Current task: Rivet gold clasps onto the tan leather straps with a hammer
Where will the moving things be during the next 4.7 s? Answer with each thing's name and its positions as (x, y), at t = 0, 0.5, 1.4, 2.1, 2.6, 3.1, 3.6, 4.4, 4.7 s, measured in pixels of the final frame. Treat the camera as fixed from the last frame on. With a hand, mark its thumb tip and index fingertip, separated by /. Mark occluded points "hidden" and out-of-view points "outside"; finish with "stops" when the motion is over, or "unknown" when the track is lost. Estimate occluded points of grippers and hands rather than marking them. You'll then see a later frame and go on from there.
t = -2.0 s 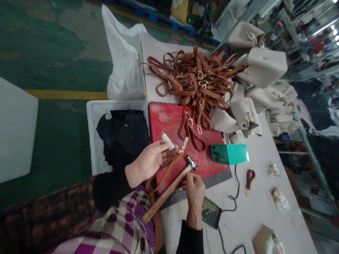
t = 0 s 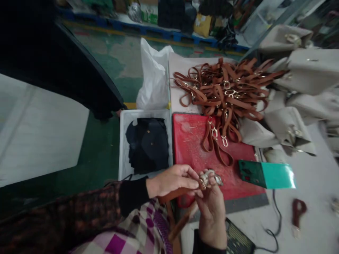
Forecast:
wooden-handled hammer: (191, 210) (191, 210) (191, 210) (191, 210) (191, 210) (191, 210) (199, 203) (216, 204) (256, 227)
white-wrapped metal punch: (208, 176) (224, 183) (206, 182) (205, 181) (203, 180) (201, 174) (202, 179) (196, 172) (198, 173)
tan leather strap with gold clasp: (179, 193) (196, 169) (193, 169) (193, 168) (193, 168) (197, 164) (196, 165) stops
left hand: (205, 188)/(201, 182) (198, 172)/(198, 168) (191, 168)/(189, 172) (189, 167)/(188, 172) (190, 167)/(188, 172) (193, 172)/(203, 168) (200, 177)/(202, 177) (199, 175)/(197, 175) (199, 175)/(198, 175)
right hand: (211, 177)/(207, 175) (226, 182)/(226, 180) (203, 182)/(207, 179) (202, 181)/(206, 178) (199, 179)/(204, 176) (197, 173)/(198, 171) (206, 188)/(216, 187) (212, 202)/(211, 197) (236, 218)/(234, 217)

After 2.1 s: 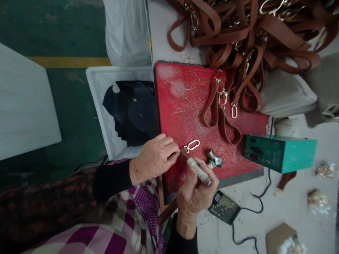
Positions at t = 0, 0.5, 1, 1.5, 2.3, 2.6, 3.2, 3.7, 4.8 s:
wooden-handled hammer: (175, 207) (175, 207) (175, 207) (188, 189) (212, 214) outside (216, 219) (237, 226) (207, 214)
white-wrapped metal punch: (198, 171) (196, 169) (194, 162) (193, 167) (187, 155) (190, 156) (187, 155) (191, 156) (192, 175)
tan leather strap with gold clasp: (183, 151) (184, 152) (188, 146) (185, 144) (188, 141) (189, 141) (188, 140) (188, 140) (185, 143)
left hand: (177, 151)/(176, 155) (178, 151)/(176, 155) (182, 159)/(197, 156) (191, 166)/(195, 166) (190, 164)/(188, 163) (191, 164)/(188, 163) (190, 164)/(188, 163) (192, 166)/(189, 163) (185, 163)/(190, 155)
right hand: (194, 171)/(200, 167) (190, 168)/(197, 163) (188, 161)/(189, 157) (198, 173)/(211, 168) (208, 214)/(205, 195) outside/(242, 241) (223, 236)/(213, 213) (226, 222)/(219, 205) (188, 191)/(190, 180)

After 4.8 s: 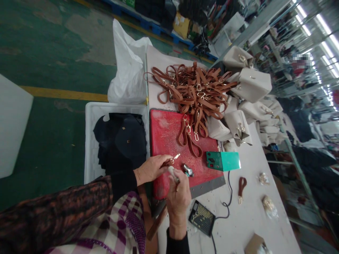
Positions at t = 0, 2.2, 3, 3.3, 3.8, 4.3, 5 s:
white-wrapped metal punch: (174, 174) (176, 148) (176, 148) (176, 148) (183, 155) (192, 163) (183, 178)
tan leather strap with gold clasp: (168, 162) (244, 188) stops
tan leather strap with gold clasp: (182, 133) (182, 133) (184, 133) (164, 153) (157, 171) (171, 157) (169, 164)
left hand: (170, 167)/(172, 162) (169, 153)/(173, 150) (169, 138)/(172, 139) (168, 137)/(172, 137) (167, 151)/(177, 147) (168, 161)/(173, 156) (168, 167)/(171, 166)

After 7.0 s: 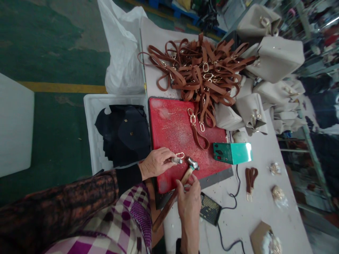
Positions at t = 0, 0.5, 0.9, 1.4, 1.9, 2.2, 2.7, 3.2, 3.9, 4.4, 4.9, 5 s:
wooden-handled hammer: (176, 192) (187, 202) (195, 208) (191, 203) (198, 199) (191, 195) (190, 192) (196, 192) (219, 196) (183, 188) (182, 184) (182, 184)
white-wrapped metal punch: (176, 160) (176, 162) (175, 161) (173, 160) (177, 163) (174, 163) (173, 161) (174, 162) (172, 158) (169, 145) (172, 151) (171, 154)
tan leather strap with gold clasp: (175, 157) (175, 161) (173, 163) (172, 162) (173, 165) (172, 164) (171, 162) (169, 163) (171, 162) (164, 183) (170, 199) (172, 208)
left hand: (177, 162)/(176, 160) (177, 163)/(176, 162) (176, 162)/(175, 162) (175, 163)/(174, 163) (174, 163)/(174, 163) (175, 165)/(177, 160) (175, 164)/(175, 163) (175, 164)/(175, 164) (176, 161)/(174, 160) (169, 144)/(172, 149) (173, 151)/(175, 155) (175, 153)/(174, 156)
right hand: (180, 179)/(190, 173) (188, 184)/(186, 186) (194, 199)/(192, 195) (196, 200)/(194, 197) (197, 192)/(192, 194) (188, 191)/(185, 195) (186, 191)/(184, 196) (197, 195)/(193, 194) (214, 191)/(208, 196) (186, 172)/(186, 172) (184, 180)/(185, 168) (176, 182)/(180, 166)

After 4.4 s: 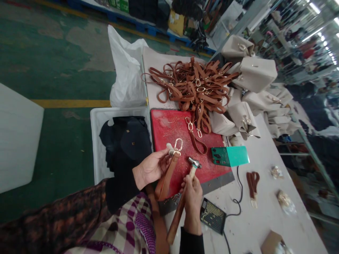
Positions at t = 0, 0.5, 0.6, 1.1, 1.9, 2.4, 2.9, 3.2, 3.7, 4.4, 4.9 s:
white-wrapped metal punch: (170, 148) (173, 152) (172, 155) (163, 145) (172, 157) (175, 148) (174, 149) (173, 148) (167, 143) (194, 173) (195, 174)
tan leather strap with gold clasp: (167, 176) (171, 184) (171, 186) (175, 177) (180, 155) (188, 173) (264, 174) stops
tan leather strap with gold clasp: (197, 142) (197, 142) (197, 142) (197, 142) (197, 142) (197, 142) (197, 142) (193, 137) (172, 168) (170, 166) (173, 157)
left hand: (170, 148)/(173, 152) (173, 154)/(176, 157) (175, 155)/(175, 158) (172, 146)/(168, 150) (177, 164)/(173, 164) (179, 152)/(175, 148) (177, 153)/(175, 151) (177, 152)/(175, 151) (172, 145)/(171, 147) (178, 168)/(173, 158) (170, 158)/(174, 157)
right hand: (187, 175)/(187, 176) (185, 180)/(185, 170) (178, 180)/(181, 167) (178, 176)/(181, 171) (174, 174)/(175, 166) (202, 175)/(195, 170) (243, 182)/(250, 183) (195, 142)/(196, 138) (181, 157)/(180, 156) (186, 175)/(187, 175) (192, 174)/(192, 172)

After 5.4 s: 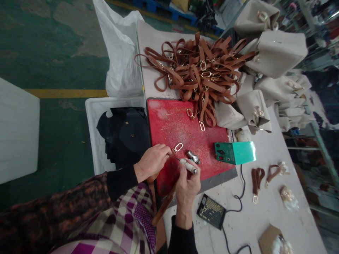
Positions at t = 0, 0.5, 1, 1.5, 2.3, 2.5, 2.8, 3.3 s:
white-wrapped metal punch: (188, 166) (183, 162) (181, 161) (180, 160) (179, 160) (179, 159) (178, 158) (175, 156)
left hand: (168, 156)/(170, 157) (169, 155)/(170, 156) (168, 155)/(170, 156) (168, 155)/(170, 156) (172, 161)/(178, 158) (174, 160)/(175, 156) unknown
right hand: (184, 165)/(187, 161) (179, 161)/(181, 158) (177, 160)/(179, 156) stops

